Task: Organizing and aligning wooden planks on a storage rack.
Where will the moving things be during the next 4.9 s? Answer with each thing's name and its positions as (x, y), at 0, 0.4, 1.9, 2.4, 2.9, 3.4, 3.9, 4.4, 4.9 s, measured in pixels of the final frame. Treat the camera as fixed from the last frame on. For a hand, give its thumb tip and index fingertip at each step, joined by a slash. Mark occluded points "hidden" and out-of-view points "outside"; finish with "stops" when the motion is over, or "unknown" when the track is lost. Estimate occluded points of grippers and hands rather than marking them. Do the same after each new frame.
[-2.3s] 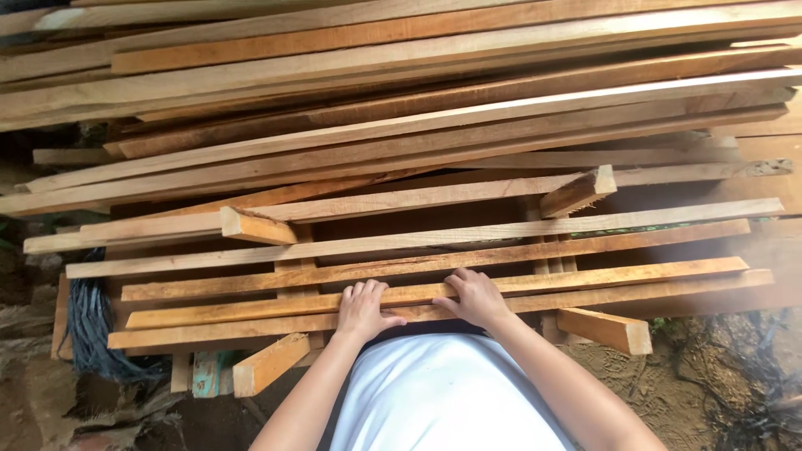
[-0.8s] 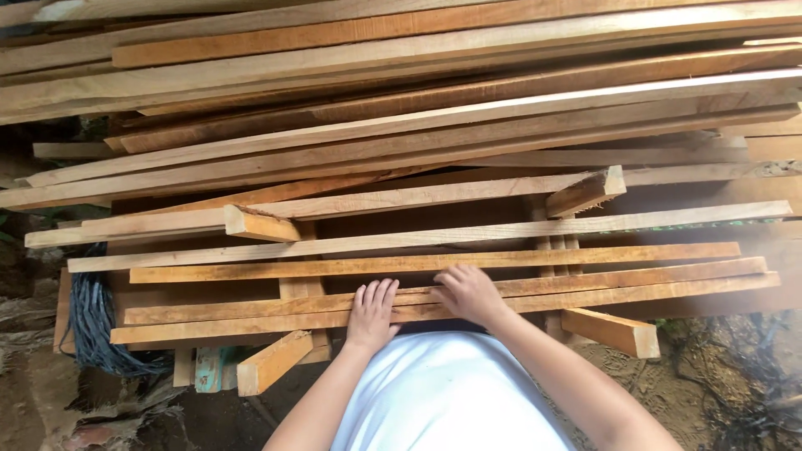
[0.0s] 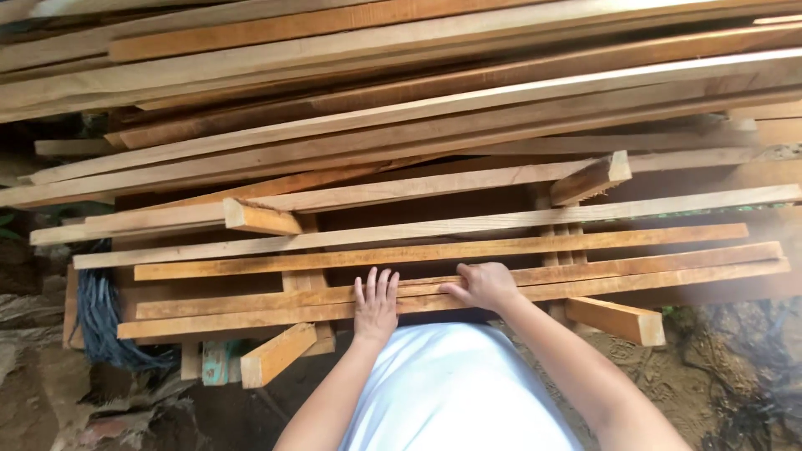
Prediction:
yellow-orange wooden plank: (441, 252) (441, 252) (446, 274) (445, 273) (449, 272) (454, 271) (453, 303) (448, 303) (444, 302)
left hand: (395, 307)/(395, 275) (414, 320)/(393, 285) (411, 322)/(396, 268) (412, 323)/(394, 269) (413, 325)/(394, 270) (413, 313)/(395, 267) (401, 320)/(394, 296) (392, 318)/(391, 296) (404, 324)/(395, 305)
right hand: (444, 294)/(466, 284) (429, 303)/(458, 289) (439, 283)/(455, 268) (434, 280)/(456, 271) (441, 281)/(462, 271) (447, 285)/(462, 264) (450, 316)/(454, 293) (455, 313)/(452, 291) (445, 318)/(453, 296)

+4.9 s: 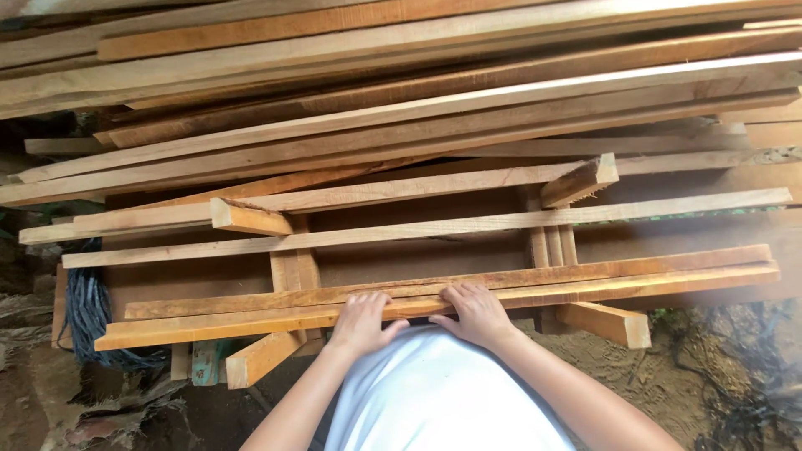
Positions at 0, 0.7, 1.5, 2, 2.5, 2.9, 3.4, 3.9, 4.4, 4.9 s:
long pale wooden plank: (427, 228) (427, 228) (427, 228) (426, 239) (426, 268) (426, 245) (426, 220) stops
reddish-brown wooden plank: (444, 88) (444, 88) (444, 88) (444, 88) (444, 88) (444, 88) (444, 88) (444, 88) (440, 105) (452, 111)
pale wide plank with knot: (411, 114) (411, 114) (411, 114) (411, 114) (411, 114) (411, 114) (411, 114) (406, 136) (408, 148) (408, 148)
left hand: (396, 325)/(387, 306) (391, 322)/(390, 300) (400, 289)/(391, 285) (376, 257)/(371, 236) (370, 287)/(370, 270) (379, 261)/(375, 242) (386, 214)/(383, 205) (370, 120)/(355, 124) (368, 136)/(352, 107) (361, 133)/(353, 119)
right hand: (437, 319)/(445, 298) (443, 317)/(441, 296) (439, 253)/(447, 243) (448, 249)/(461, 230) (451, 278)/(463, 260) (453, 256)/(460, 236) (453, 215)/(454, 205) (466, 106)/(481, 106) (460, 118)/(477, 84) (468, 127)/(476, 91)

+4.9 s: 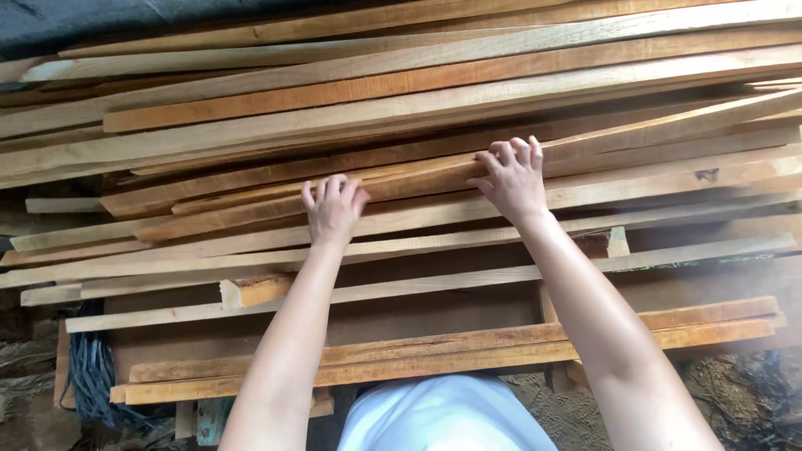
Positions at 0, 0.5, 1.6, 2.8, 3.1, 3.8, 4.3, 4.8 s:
yellow-orange wooden plank: (451, 362) (451, 362) (451, 362) (448, 356) (449, 356) (450, 356) (443, 349) (428, 319)
reddish-brown wooden plank: (457, 173) (420, 205) (423, 319) (424, 320) (424, 312) (426, 298) (419, 297) (419, 297)
left hand: (366, 194)/(358, 181) (398, 231)/(388, 186) (396, 327)/(383, 315) (405, 372)/(403, 338) (406, 371)/(403, 339) (404, 374)/(400, 344) (401, 365)/(396, 344) (393, 334)/(389, 313)
right hand: (473, 188)/(481, 155) (449, 216)/(456, 190) (433, 320)/(445, 309) (430, 330)/(440, 310) (425, 318)/(431, 298) (428, 305)/(432, 286) (446, 360)/(449, 341) (439, 327)/(438, 306)

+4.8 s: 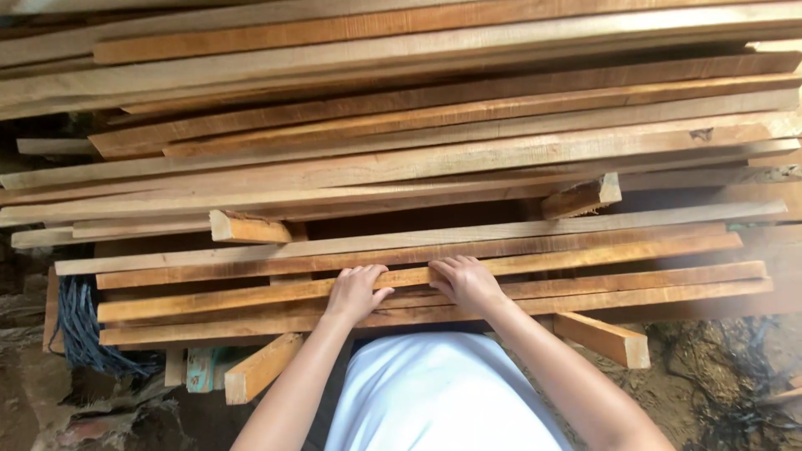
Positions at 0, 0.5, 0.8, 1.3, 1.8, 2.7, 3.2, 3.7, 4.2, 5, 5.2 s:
left hand: (387, 291)/(383, 271) (389, 285)/(383, 267) (387, 284)/(380, 266) (398, 299)/(378, 268) (402, 301)/(379, 267) (403, 301)/(378, 266) (409, 316)/(379, 263) (410, 319)/(379, 268) (407, 321)/(381, 268) (406, 313)/(380, 261) (402, 287)/(377, 246)
right hand: (432, 284)/(432, 264) (427, 281)/(432, 260) (426, 280)/(428, 261) (413, 286)/(431, 264) (413, 280)/(432, 267) (415, 276)/(424, 261) (410, 280)/(430, 268) (413, 281)/(423, 269) (417, 281)/(426, 267) (432, 270)/(436, 253) (436, 266)/(446, 243)

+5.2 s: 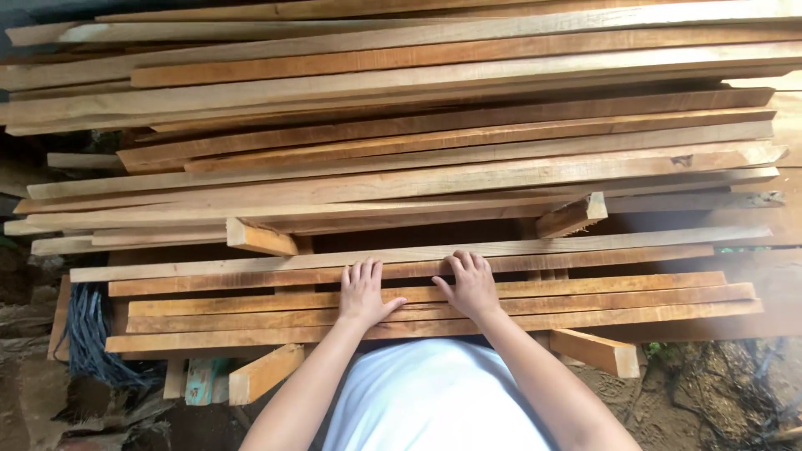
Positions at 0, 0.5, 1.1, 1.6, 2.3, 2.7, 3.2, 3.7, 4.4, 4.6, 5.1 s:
long pale wooden plank: (424, 253) (424, 253) (424, 253) (424, 253) (424, 253) (424, 253) (424, 253) (423, 254) (419, 316) (422, 324) (422, 322)
reddish-brown wooden plank: (414, 269) (411, 274) (417, 276) (437, 270) (430, 270) stops
left hand: (404, 302)/(380, 262) (400, 301)/(377, 268) (403, 304)/(377, 267) (403, 304)/(377, 267) (399, 304)/(385, 268) (399, 302)/(386, 266) (403, 301)/(389, 267) (386, 271)/(378, 250) (381, 329)/(378, 310) (382, 338)/(376, 319) (374, 335)/(373, 315)
right hand: (436, 282)/(446, 260) (433, 282)/(450, 266) (422, 284)/(450, 278) (440, 281)/(467, 274) (419, 280)/(450, 274) (419, 277)/(445, 270) (427, 277)/(442, 265) (464, 263)/(468, 244) (472, 323)/(474, 300) (468, 332)/(472, 311) (465, 329)/(465, 309)

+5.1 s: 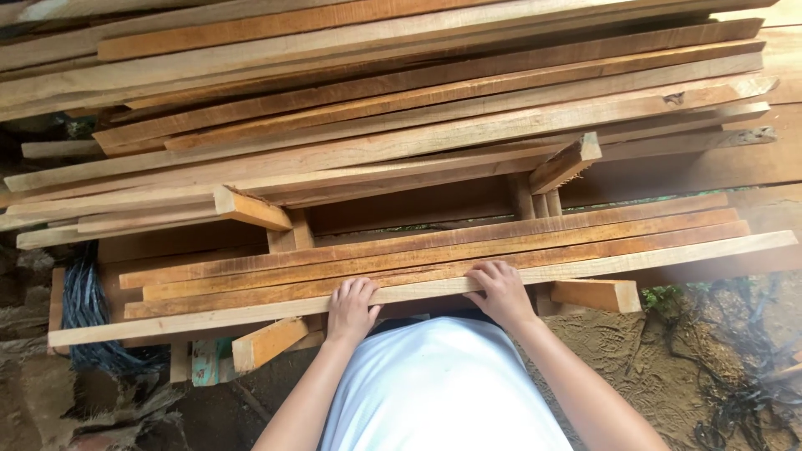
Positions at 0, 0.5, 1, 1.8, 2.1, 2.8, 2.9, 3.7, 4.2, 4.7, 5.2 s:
pale wide plank with knot: (399, 144) (399, 144) (399, 144) (399, 144) (399, 144) (399, 144) (399, 144) (399, 144) (402, 142) (396, 107) (430, 193)
left hand: (379, 308)/(377, 289) (386, 309)/(380, 296) (389, 307)/(387, 288) (388, 311)/(388, 293) (389, 310)/(388, 292) (400, 312)/(398, 296) (400, 311)/(400, 294) (399, 271)/(393, 268) (360, 174)/(346, 157) (353, 150)/(336, 122) (422, 222)/(405, 195)
right hand: (469, 295)/(468, 275) (472, 296)/(473, 280) (458, 298)/(458, 276) (460, 301)/(461, 279) (460, 299)/(461, 279) (422, 255)/(433, 238) (416, 251)/(433, 238) (422, 237)/(428, 218) (443, 163)/(443, 133) (454, 131)/(460, 85) (464, 218)/(464, 182)

